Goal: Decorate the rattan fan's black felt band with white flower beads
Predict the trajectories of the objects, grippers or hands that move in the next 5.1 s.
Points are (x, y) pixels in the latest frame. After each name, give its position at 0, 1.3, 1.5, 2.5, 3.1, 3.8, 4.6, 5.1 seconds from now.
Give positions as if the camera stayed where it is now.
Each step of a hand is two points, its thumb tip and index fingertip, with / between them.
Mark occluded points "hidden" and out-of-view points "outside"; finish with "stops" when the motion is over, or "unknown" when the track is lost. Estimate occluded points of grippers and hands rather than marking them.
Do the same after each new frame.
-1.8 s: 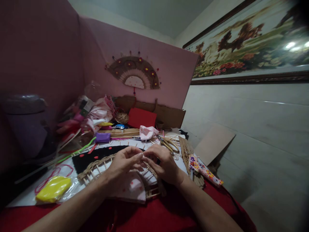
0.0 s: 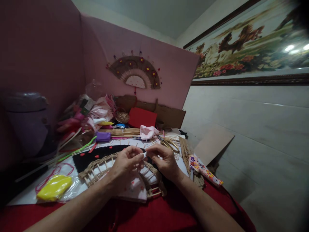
white clay lump: (145, 155) (145, 156) (146, 156) hidden (137, 160) (140, 159) (144, 157) (143, 157)
left hand: (146, 155)/(143, 153) (146, 153)/(147, 160) (147, 154)/(146, 160) (147, 155)/(143, 161) (144, 153)/(142, 154) stops
right hand: (149, 154)/(146, 152) (147, 155)/(149, 155) (147, 158)/(147, 153) (146, 158)/(145, 158) (149, 152)/(147, 149) (146, 157)/(147, 155) stops

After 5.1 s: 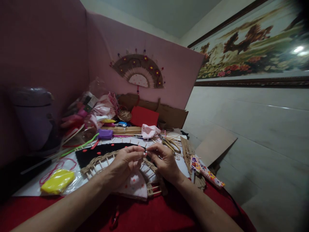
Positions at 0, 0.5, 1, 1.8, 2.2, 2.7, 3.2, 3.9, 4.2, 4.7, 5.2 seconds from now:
white clay lump: (144, 155) hidden hidden hidden hidden hidden hidden hidden hidden (141, 160) hidden
left hand: (146, 155)/(144, 150) (148, 154)/(142, 149) (145, 155)/(145, 151) (141, 148)/(140, 149) (141, 150)/(143, 152) (142, 152)/(144, 155) (146, 156)/(149, 156) (145, 157)/(146, 160) (145, 150)/(144, 152) (145, 148)/(144, 154) (145, 151)/(142, 155)
right hand: (148, 153)/(146, 153) (146, 158)/(142, 156) (148, 154)/(147, 155) (155, 143)/(156, 146) (158, 144)/(157, 145) (159, 142)/(159, 139) (147, 156)/(148, 155) (147, 157)/(146, 158) (154, 146)/(154, 145) (157, 146)/(157, 146) (158, 144)/(160, 147)

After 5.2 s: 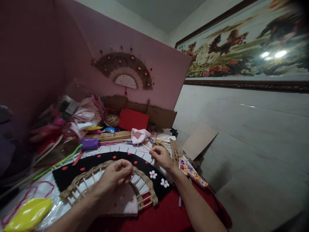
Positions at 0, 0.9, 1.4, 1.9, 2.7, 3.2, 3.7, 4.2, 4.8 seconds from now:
white clay lump: hidden hidden hidden hidden hidden hidden hidden (130, 166) (135, 171)
left hand: (135, 166)/(131, 169) (134, 171)/(139, 172) (134, 171)/(139, 173) (134, 172)/(140, 174) (134, 173)/(140, 175) (133, 174)/(140, 175) (135, 173)/(140, 174) (135, 167)/(135, 163) (138, 171)/(134, 166)
right hand: (149, 153)/(150, 155) (151, 160)/(149, 159) (150, 162)/(149, 161) (152, 160)/(149, 160) (155, 161)/(149, 163) (156, 160)/(148, 162) (157, 160)/(147, 161) (146, 159)/(145, 161) (138, 172)/(137, 170)

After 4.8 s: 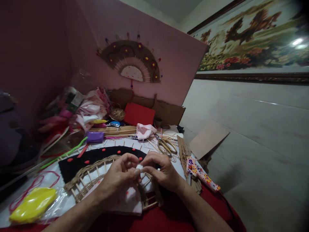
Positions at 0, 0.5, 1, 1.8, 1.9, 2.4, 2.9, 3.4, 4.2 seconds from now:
white clay lump: (140, 168) (140, 168) (136, 166) (136, 165) (135, 166) (132, 169) (129, 173) (125, 176) hidden
left hand: (142, 169)/(139, 163) (143, 166)/(139, 163) (142, 165)/(138, 160) (141, 165)/(137, 162) (140, 164)/(137, 161) (141, 163)/(142, 169) (142, 164)/(141, 169) (137, 163)/(137, 163) (138, 158)/(137, 164)
right hand: (143, 169)/(141, 167) (142, 169)/(142, 170) (141, 169)/(139, 169) (141, 169)/(140, 171) (146, 162)/(146, 165) (144, 164)/(140, 162) (143, 167)/(139, 161) (150, 157)/(148, 156) (150, 156)/(152, 158)

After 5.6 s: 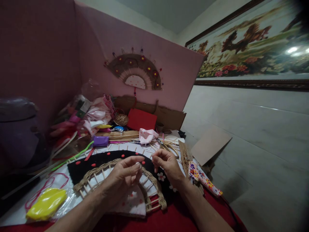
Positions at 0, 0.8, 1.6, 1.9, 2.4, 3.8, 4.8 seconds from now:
small white clay petal: (152, 157) (152, 158) (146, 165) (144, 168) hidden hidden hidden
left hand: (142, 164)/(141, 161) (142, 161)/(139, 167) (147, 169)/(143, 174) (144, 165)/(145, 171) (145, 165)/(144, 169) (141, 159)/(141, 176) (145, 162)/(141, 175)
right hand: (153, 156)/(154, 158) (152, 160)/(154, 160) (144, 173)/(144, 169) (149, 166)/(146, 166) (150, 166)/(145, 166) (148, 168)/(144, 167) (145, 172)/(143, 171)

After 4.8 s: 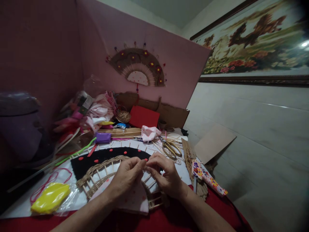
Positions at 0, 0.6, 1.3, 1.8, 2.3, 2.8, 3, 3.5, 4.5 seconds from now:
small white clay petal: hidden hidden (147, 165) (158, 152) (157, 160) stops
left hand: (147, 159)/(143, 172) (149, 162)/(145, 170) (147, 161)/(146, 170) (142, 168)/(144, 171) (137, 174)/(146, 174) (142, 177)/(151, 174) (142, 178)/(151, 174) (143, 180)/(151, 176) (142, 179)/(150, 178)
right hand: (148, 169)/(146, 168) (149, 169)/(147, 167) (150, 168)/(150, 167) (159, 153)/(159, 155) (159, 160)/(160, 160) (159, 162)/(160, 162) (159, 163)/(160, 162) (161, 161)/(162, 162) (162, 161)/(162, 162)

